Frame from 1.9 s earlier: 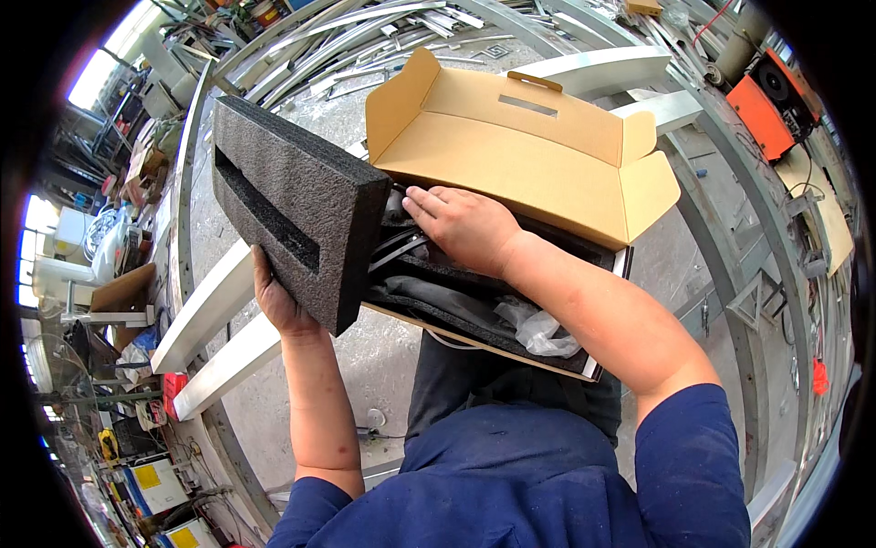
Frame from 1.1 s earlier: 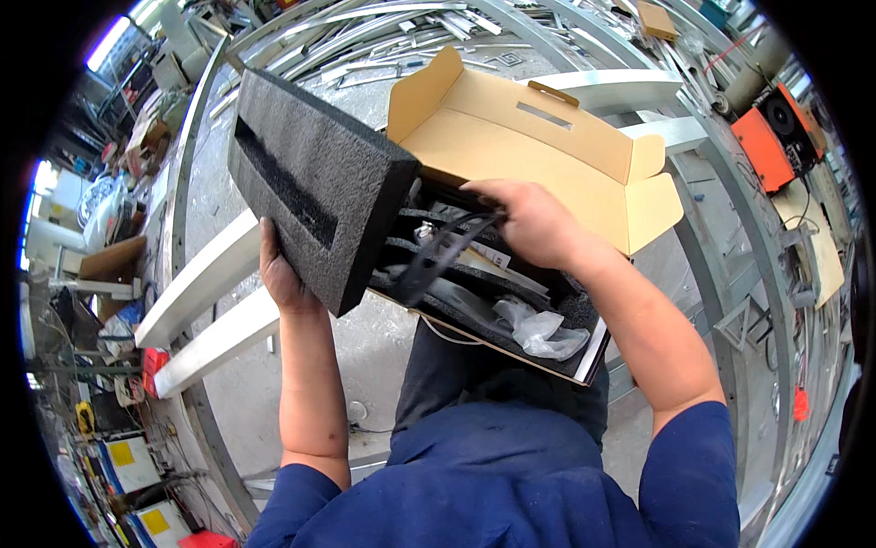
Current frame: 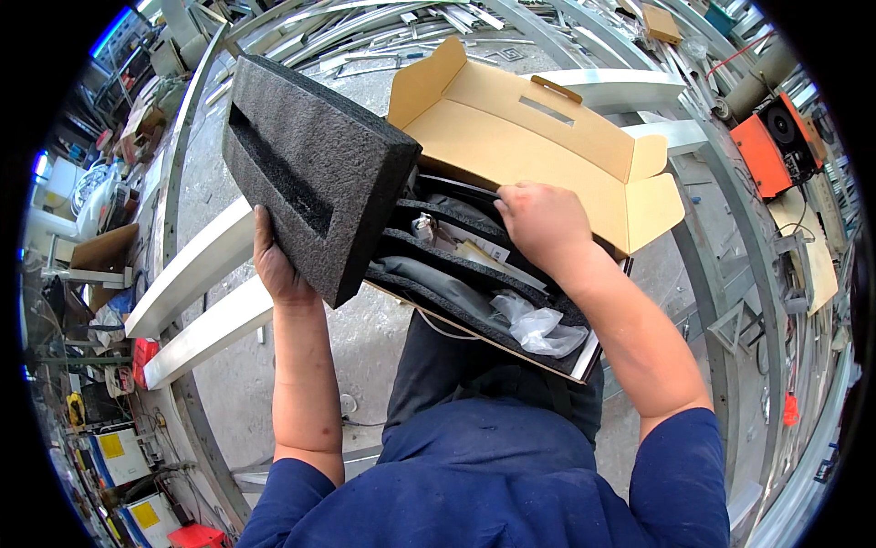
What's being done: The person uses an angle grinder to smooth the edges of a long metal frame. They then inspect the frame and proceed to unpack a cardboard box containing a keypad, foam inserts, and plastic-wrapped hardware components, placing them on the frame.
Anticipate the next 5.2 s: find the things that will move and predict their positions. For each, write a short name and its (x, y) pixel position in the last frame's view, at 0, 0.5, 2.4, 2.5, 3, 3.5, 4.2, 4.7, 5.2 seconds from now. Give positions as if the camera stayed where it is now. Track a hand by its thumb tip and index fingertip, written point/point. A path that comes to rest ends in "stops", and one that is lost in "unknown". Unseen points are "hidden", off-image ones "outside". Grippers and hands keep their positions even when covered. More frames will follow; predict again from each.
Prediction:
black slotted foam insert: (315, 178) (311, 179) (314, 177) (290, 188) (249, 252) (203, 303) (254, 271) stops
key bunch with pink and yellow tags: (454, 241) (454, 241) (454, 241) (454, 241) (454, 241) (454, 241) (454, 241) (428, 231) (511, 214)
left hand: (260, 211)/(289, 179) (258, 213)/(288, 183) (256, 214)/(284, 186) (234, 230)/(265, 198) (212, 295)/(231, 263) (197, 336)/(207, 312) (271, 294)/(282, 324) (413, 252)/(397, 237) (408, 262)/(403, 230)
right hand: (507, 206)/(511, 211) (523, 235)/(533, 226) (515, 261)/(510, 216) (526, 262)/(518, 232) (440, 240)/(413, 227) (500, 260)/(490, 242) (487, 278)/(500, 260) (452, 248)/(456, 247) (556, 203)/(543, 192)

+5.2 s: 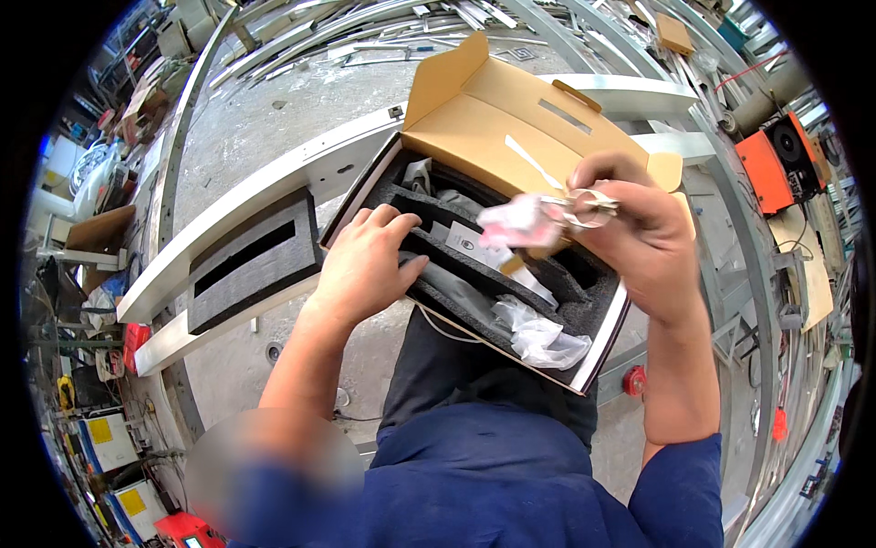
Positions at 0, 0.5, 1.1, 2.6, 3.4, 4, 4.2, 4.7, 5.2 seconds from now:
key bunch with pink and yellow tags: (541, 222) (623, 431) hidden (554, 409) stops
translucent plastic bag: (542, 337) (542, 337) (542, 337) (560, 284) (519, 261) (494, 238) (539, 250) (572, 319) (567, 329)
metal mortise lock body: (348, 140) (348, 140) (348, 140) (348, 140) (348, 140) (348, 140) (348, 140) (370, 118) (385, 104)
left hand: (417, 260)/(413, 227) (475, 279)/(478, 251) (412, 272)/(409, 250) (458, 302)/(467, 215) (392, 274)/(414, 262) (385, 264)/(392, 289) (329, 177)/(346, 198) (402, 109)/(389, 117) (375, 101)/(383, 103)
right hand: (584, 214)/(571, 202) (613, 410)/(605, 415) (552, 399)/(554, 383) (617, 302)/(587, 291) (628, 272)/(589, 257) (640, 273)/(621, 262) (681, 290)/(663, 255) (686, 325)/(684, 311) (685, 331)/(685, 316)

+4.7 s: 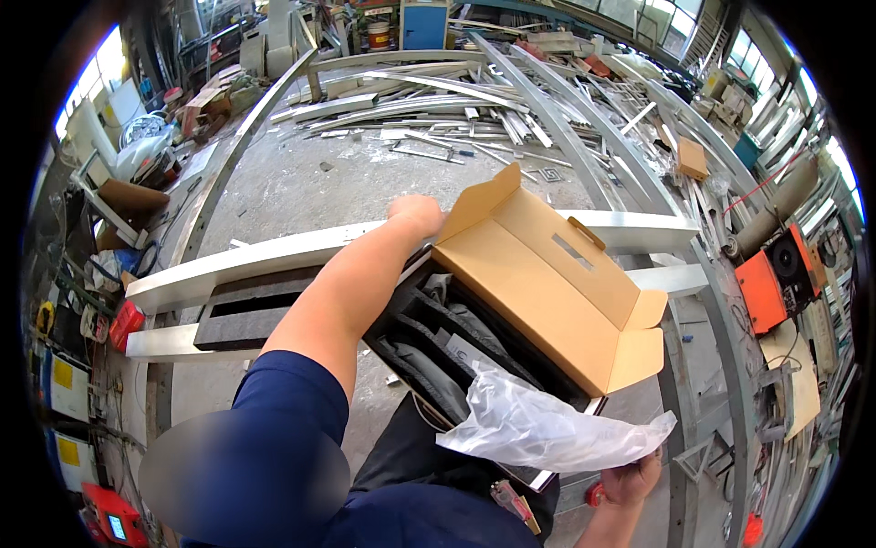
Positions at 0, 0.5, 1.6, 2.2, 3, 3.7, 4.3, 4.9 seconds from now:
translucent plastic bag: (543, 427) (536, 436) (533, 434) (536, 440) (691, 451) (461, 520) (562, 531) (605, 533)
metal mortise lock body: (412, 220) (426, 210) (433, 212) (392, 187) (291, 340) (457, 414) (614, 456) (648, 459)
long metal beam with slot: (353, 240) (353, 240) (353, 240) (353, 240) (353, 240) (353, 240) (387, 245) (378, 260)
left hand: (438, 219)/(425, 222) (418, 206)/(423, 209) (438, 205)/(418, 210) (418, 191)/(436, 178) (280, 297)/(291, 303) (420, 386)/(427, 369) (310, 267)/(319, 241) (312, 280)/(311, 259)
right hand: (645, 440)/(644, 428) (644, 445)/(645, 432) (634, 439)/(633, 424) (632, 434)/(631, 424) (658, 420)/(646, 406) (449, 467)/(458, 419) (614, 478)/(636, 432) (661, 467)/(658, 444)

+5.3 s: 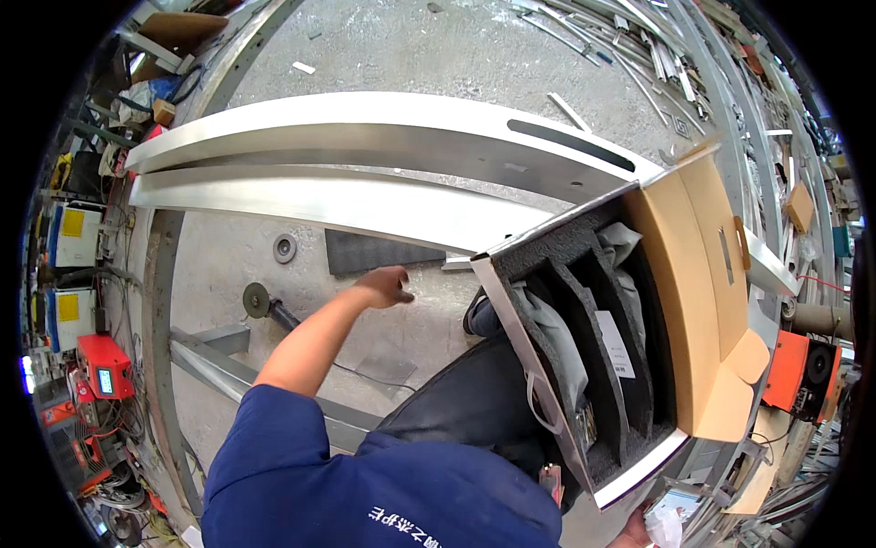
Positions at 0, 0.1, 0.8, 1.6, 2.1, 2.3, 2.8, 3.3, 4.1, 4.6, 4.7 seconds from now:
black slotted foam insert: (381, 251) (381, 251) (382, 227) (394, 286) (192, 294) (166, 221) (349, 166) (302, 231) (341, 182) (348, 201) (348, 201)
translucent plastic bag: (664, 526) (656, 516) (645, 505) (630, 492) (647, 475) (649, 470) (632, 475) (635, 466) (637, 461) (621, 544) (611, 544)
metal mortise lock body: (680, 501) (672, 497) (661, 487) (647, 474) (665, 461) (664, 456) (651, 459) (652, 451) (653, 447) (692, 480) (677, 452)
left hand: (406, 298)/(399, 280) (406, 284)/(399, 263) (431, 265)/(433, 258) (369, 322)/(377, 307) (96, 358)/(83, 322) (54, 354)/(40, 317) (205, 270)/(210, 237) (191, 223)/(196, 198) (235, 198)/(234, 195) (429, 327)/(436, 267) (621, 436)/(626, 370)
right hand: (652, 503)/(671, 500) (645, 500)/(666, 499) (627, 513)/(640, 496) (648, 483)/(642, 466) (663, 473)/(658, 458) (649, 459)/(649, 449) (653, 468)/(649, 453) (632, 454)/(640, 448) (646, 455)/(646, 444) (693, 490)/(696, 454) (681, 470)/(685, 429)

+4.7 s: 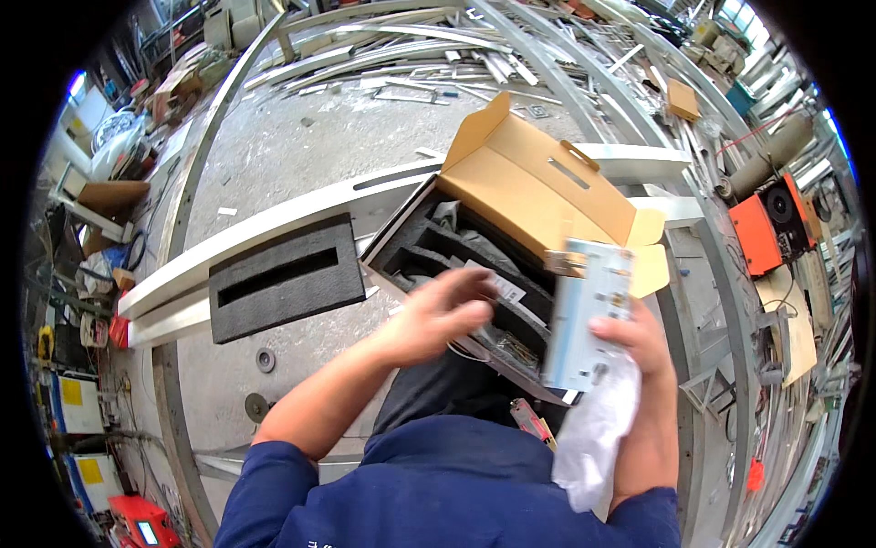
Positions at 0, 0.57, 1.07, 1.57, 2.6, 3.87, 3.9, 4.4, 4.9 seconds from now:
translucent plastic bag: (597, 432) (569, 305) (596, 306) (598, 241) (481, 275) (495, 350) (496, 349) (521, 330) (526, 317)
metal mortise lock body: (589, 315) (479, 305) (480, 323) (491, 295) (639, 350) (620, 335) (622, 332) (631, 318) (624, 240)
left hand: (478, 305)/(484, 277) (467, 260)/(519, 271) (466, 298)/(496, 302) (477, 282)/(496, 275) (385, 275)/(398, 254) (540, 329)/(519, 325) (542, 327)/(522, 319) (550, 306)/(545, 289) (586, 232)/(584, 247)
right hand: (599, 323)/(587, 297) (626, 266)/(613, 247) (664, 282)/(665, 276) (573, 358)/(563, 346) (700, 335)/(681, 331) (675, 313)/(656, 293) (678, 311)/(659, 291) (689, 298)/(671, 275) (722, 262)/(719, 245)

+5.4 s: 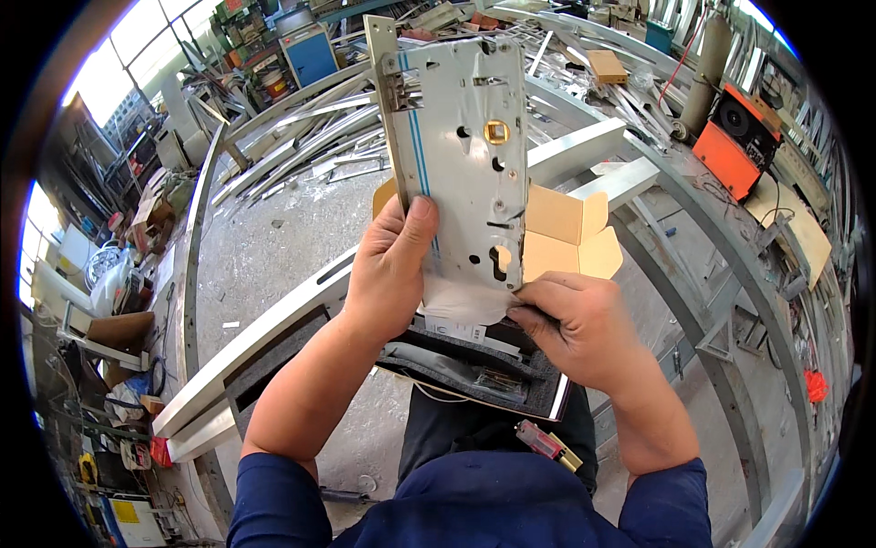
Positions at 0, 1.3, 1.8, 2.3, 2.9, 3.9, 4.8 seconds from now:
translucent plastic bag: (468, 299) (480, 342) (490, 346) (467, 313) (463, 333) (445, 211) (474, 296)
metal mortise lock body: (461, 167) (530, 244) (528, 258) (531, 250) (496, 295) (473, 243) (493, 279)
left hand: (422, 198)/(458, 192) (466, 274)/(482, 268) (470, 283)/(476, 290) (457, 256)/(470, 258) (456, 279)/(465, 280) (503, 318)/(496, 302) (463, 259)/(452, 252)
right hand: (512, 318)/(516, 305) (562, 208)/(555, 192) (557, 245)/(559, 218) (562, 261)/(561, 226) (524, 297)/(524, 276) (514, 300)/(503, 281) (505, 299)/(500, 272)

